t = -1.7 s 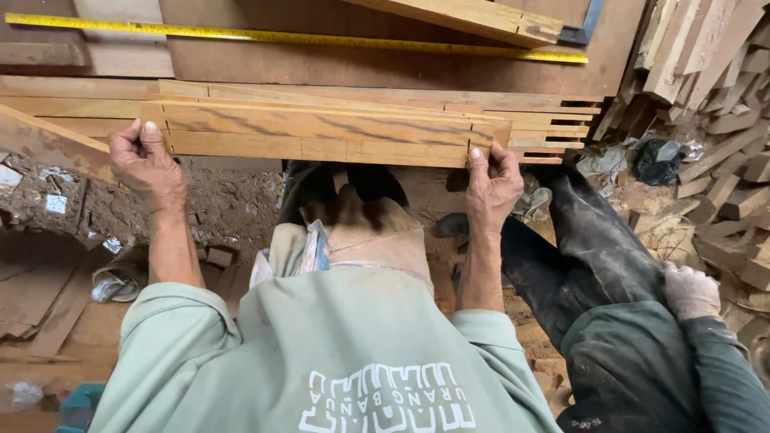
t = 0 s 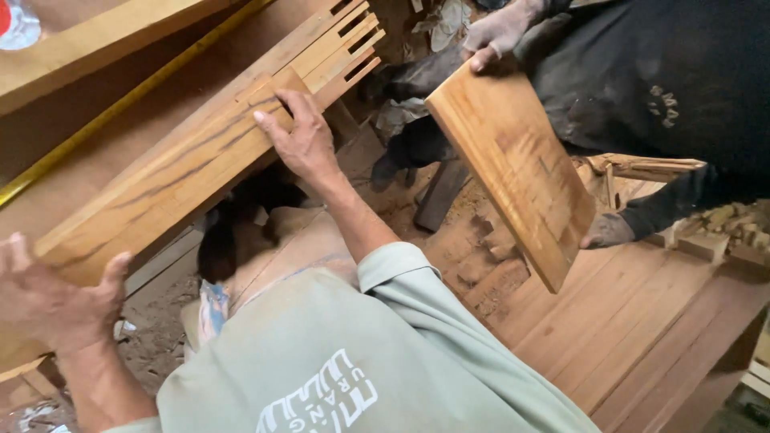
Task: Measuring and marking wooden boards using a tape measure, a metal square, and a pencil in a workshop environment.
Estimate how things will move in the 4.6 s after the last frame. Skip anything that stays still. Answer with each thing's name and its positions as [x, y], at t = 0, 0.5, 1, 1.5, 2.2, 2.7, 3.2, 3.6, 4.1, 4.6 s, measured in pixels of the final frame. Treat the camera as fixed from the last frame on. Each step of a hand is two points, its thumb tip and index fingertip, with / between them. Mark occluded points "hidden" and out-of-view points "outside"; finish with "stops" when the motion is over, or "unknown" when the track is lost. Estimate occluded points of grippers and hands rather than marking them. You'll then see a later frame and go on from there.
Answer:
dark-grained wooden board with tenon ends: [162, 192] [145, 208] [149, 208] [160, 198] [144, 203] [147, 199] [149, 195] [148, 196] [144, 198] [117, 232]
right hand: [261, 115]/[276, 94] [270, 150]/[288, 95] [287, 111]/[286, 91] [260, 80]/[298, 92] [278, 64]/[306, 75] [291, 57]/[305, 68] [298, 55]/[317, 67] [299, 56]/[315, 70] [291, 61]/[310, 73] [270, 94]/[282, 99]

